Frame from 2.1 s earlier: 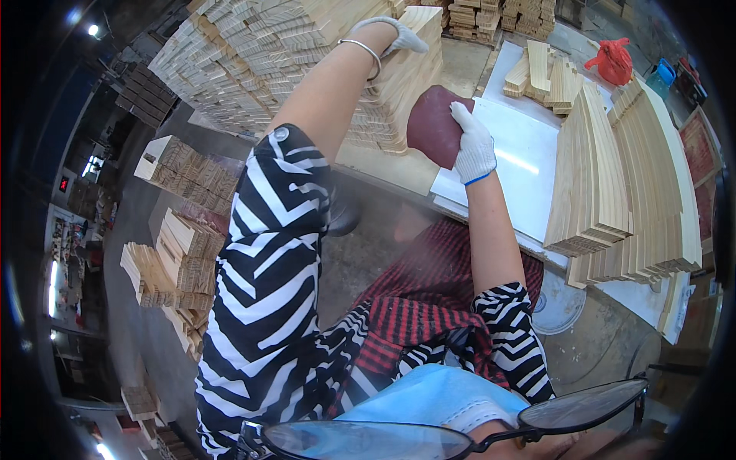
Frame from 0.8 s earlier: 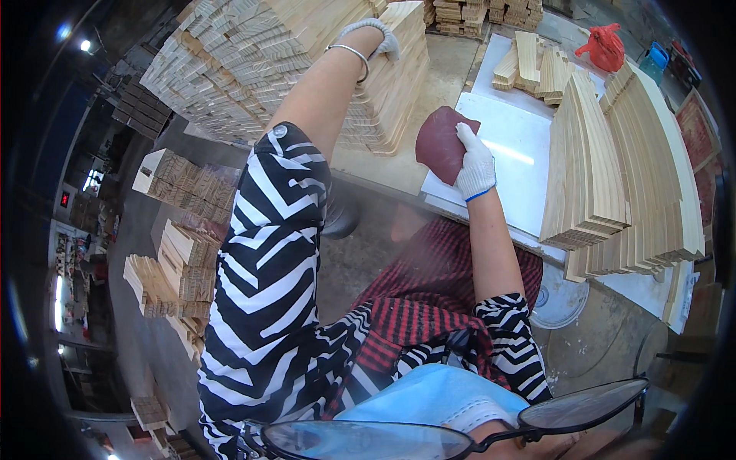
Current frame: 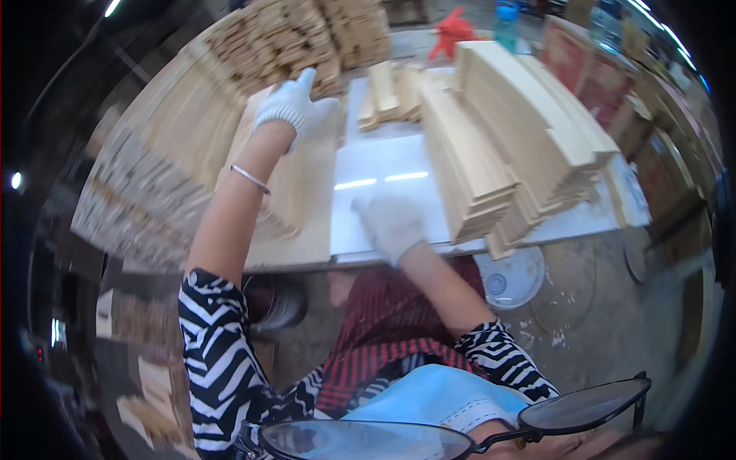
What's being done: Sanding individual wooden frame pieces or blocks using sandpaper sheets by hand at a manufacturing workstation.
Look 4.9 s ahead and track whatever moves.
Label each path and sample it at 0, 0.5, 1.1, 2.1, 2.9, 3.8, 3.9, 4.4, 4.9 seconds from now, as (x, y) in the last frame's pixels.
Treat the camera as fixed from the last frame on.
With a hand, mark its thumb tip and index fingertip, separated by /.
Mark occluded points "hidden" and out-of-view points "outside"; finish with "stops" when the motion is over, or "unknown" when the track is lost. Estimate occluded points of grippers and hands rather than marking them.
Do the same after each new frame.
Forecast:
maroon sandpaper sheet with printed back: hidden hidden (402, 194) (413, 178) (374, 244) (413, 218) (417, 221) (406, 244) (373, 255)
notched pale wooden slat: (536, 98) (553, 119) (354, 270) (376, 294) (358, 315) (353, 284) (356, 284) (360, 284) (331, 282)
left hand: (336, 103)/(308, 71) (543, 87)/(506, 72) (361, 250)/(336, 229) (379, 296)/(382, 275) (352, 297)/(371, 296) (366, 283)/(355, 267) (368, 275)/(364, 263) (369, 274)/(369, 264) (324, 258)/(366, 255)
right hand: (365, 216)/(366, 208) (368, 226)/(370, 222) (393, 202)/(392, 191) (404, 183)/(406, 176) (354, 275)/(337, 259) (394, 236)/(381, 214) (407, 239)/(405, 223) (398, 260)/(380, 237) (372, 261)/(356, 234)

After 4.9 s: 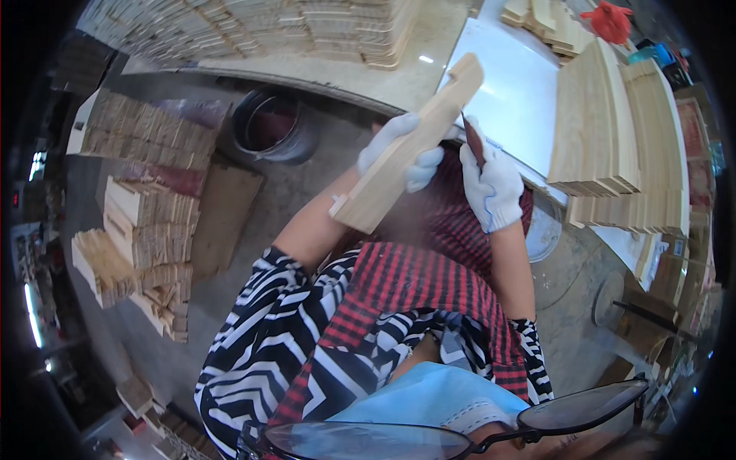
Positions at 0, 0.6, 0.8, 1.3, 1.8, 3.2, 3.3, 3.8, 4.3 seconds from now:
maroon sandpaper sheet with printed back: (474, 143) (439, 169) (486, 174) (477, 169) (496, 185) (477, 127) (477, 125) (469, 124) (510, 118)
notched pale wooden slat: (408, 147) (455, 92) (441, 74) (451, 69) (452, 71) (419, 144) (412, 146) (424, 164) (474, 58)
left hand: (412, 113)/(461, 137) (451, 58)/(494, 76) (460, 63)/(412, 23) (463, 76)/(438, 58) (455, 77)/(438, 60) (410, 164)/(408, 117) (403, 165)/(401, 122) (408, 152)/(429, 177) (442, 122)/(419, 76)
right hand: (466, 148)/(470, 110) (412, 197)/(404, 156) (474, 190)/(477, 170) (447, 181)/(459, 147) (497, 198)/(502, 173) (434, 138)/(432, 112) (433, 141)/(429, 113) (430, 140)/(429, 119) (502, 121)/(508, 96)

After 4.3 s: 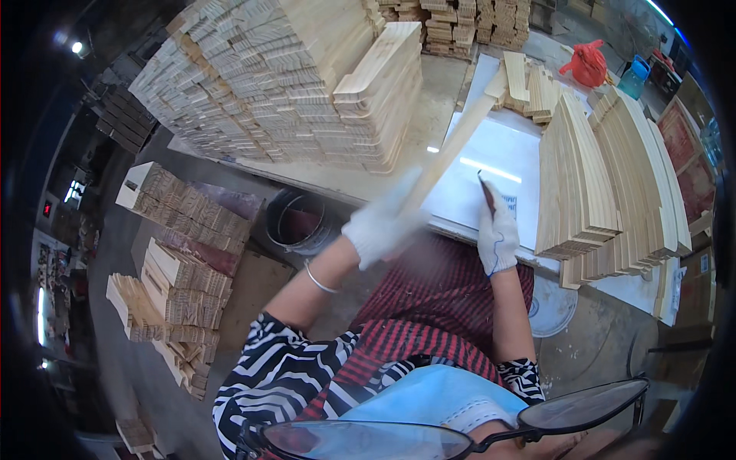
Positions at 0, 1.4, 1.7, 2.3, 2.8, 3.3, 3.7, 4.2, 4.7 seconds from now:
maroon sandpaper sheet with printed back: (495, 200) (499, 204) (497, 203) (472, 201) (486, 201) (498, 200) (489, 206) (478, 213) (474, 218)
notched pale wooden slat: (446, 155) (381, 52) (379, 54) (350, 74) stops
notched pale wooden slat: (654, 161) (654, 161) (654, 161) (654, 161) (652, 185) (649, 183) (567, 152) (398, 256) (416, 251)
left hand: (427, 215)/(411, 177) (394, 61)/(365, 49) (393, 60)/(363, 47) (545, 83)/(523, 37) (661, 155)/(652, 121) (628, 157)/(659, 175) (544, 169)/(567, 126) (426, 253)/(412, 233) (425, 248)/(415, 232)
right hand: (488, 205)/(490, 181) (470, 208)/(472, 187) (467, 208)/(470, 186) (460, 210)/(468, 205) (461, 202)/(459, 190) (460, 208)/(461, 197) (472, 200)/(474, 185) (442, 237)/(438, 214) (443, 245)/(438, 223)

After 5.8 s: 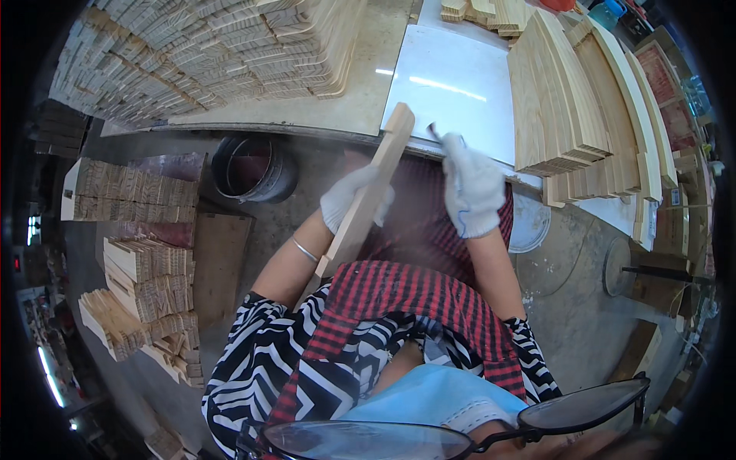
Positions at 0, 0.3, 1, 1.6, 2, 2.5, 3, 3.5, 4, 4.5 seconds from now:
maroon sandpaper sheet with printed back: (443, 140) (460, 137) (412, 167) (435, 213) (475, 140) (447, 134) (454, 115) (454, 101) (448, 98) (420, 118)
notched pale wooden slat: (368, 190) (385, 180) (383, 142) (389, 98) (334, 93) (335, 129) (356, 136) (364, 141) (388, 166) (385, 167)
left hand: (374, 167)/(398, 173) (408, 175)/(389, 146) (385, 106)/(417, 107) (376, 52)/(395, 56) (342, 79)/(318, 71) (323, 113)/(300, 105) (366, 177)/(345, 133) (352, 168)/(351, 125) (386, 181)/(393, 189) (381, 173)/(393, 185)
right hand: (449, 165)/(449, 138) (450, 151)/(450, 125) (390, 183)/(385, 155) (426, 225)/(424, 189) (460, 150)/(467, 126) (421, 148)/(418, 121) (417, 122)/(414, 96) (415, 100)/(415, 86) (424, 99)/(423, 74) (390, 139)/(379, 116)

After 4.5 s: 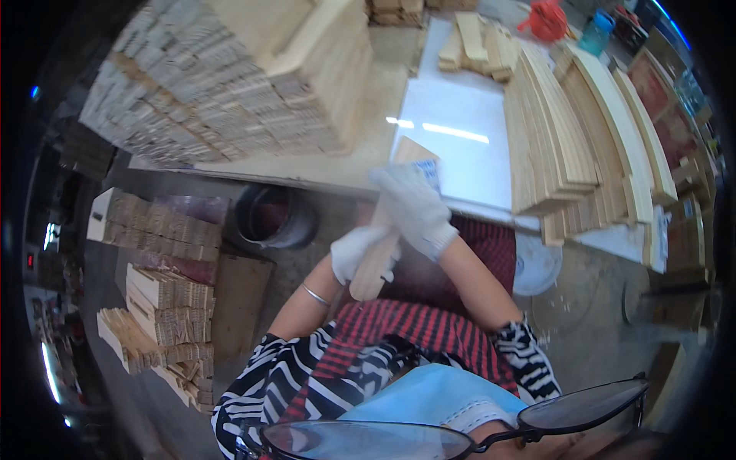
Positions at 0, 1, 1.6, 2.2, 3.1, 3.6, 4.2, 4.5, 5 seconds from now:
maroon sandpaper sheet with printed back: (419, 174) (440, 162) (433, 159) (500, 149) (449, 166) (430, 187) (430, 153) (474, 191) (454, 200)
notched pale wooden slat: (389, 221) (306, 28) (311, 19) stops
notched pale wooden slat: (621, 124) (621, 124) (621, 124) (441, 150) (392, 221) (391, 247) (391, 242) stops
left hand: (386, 226)/(398, 236) (313, 31)/(304, 28) (600, 106)/(644, 120) (443, 181)/(429, 121) (409, 222)/(391, 202) (388, 225)/(425, 231) (389, 220)/(422, 230) (400, 221)/(419, 226) (418, 228)/(396, 219)
right hand: (391, 194)/(381, 173) (446, 165)/(443, 158) (440, 163)/(443, 161) (498, 149)/(494, 133) (439, 188)/(429, 160) (420, 214)/(407, 190) (421, 193)/(413, 161) (458, 207)/(451, 181) (430, 213)/(426, 179)

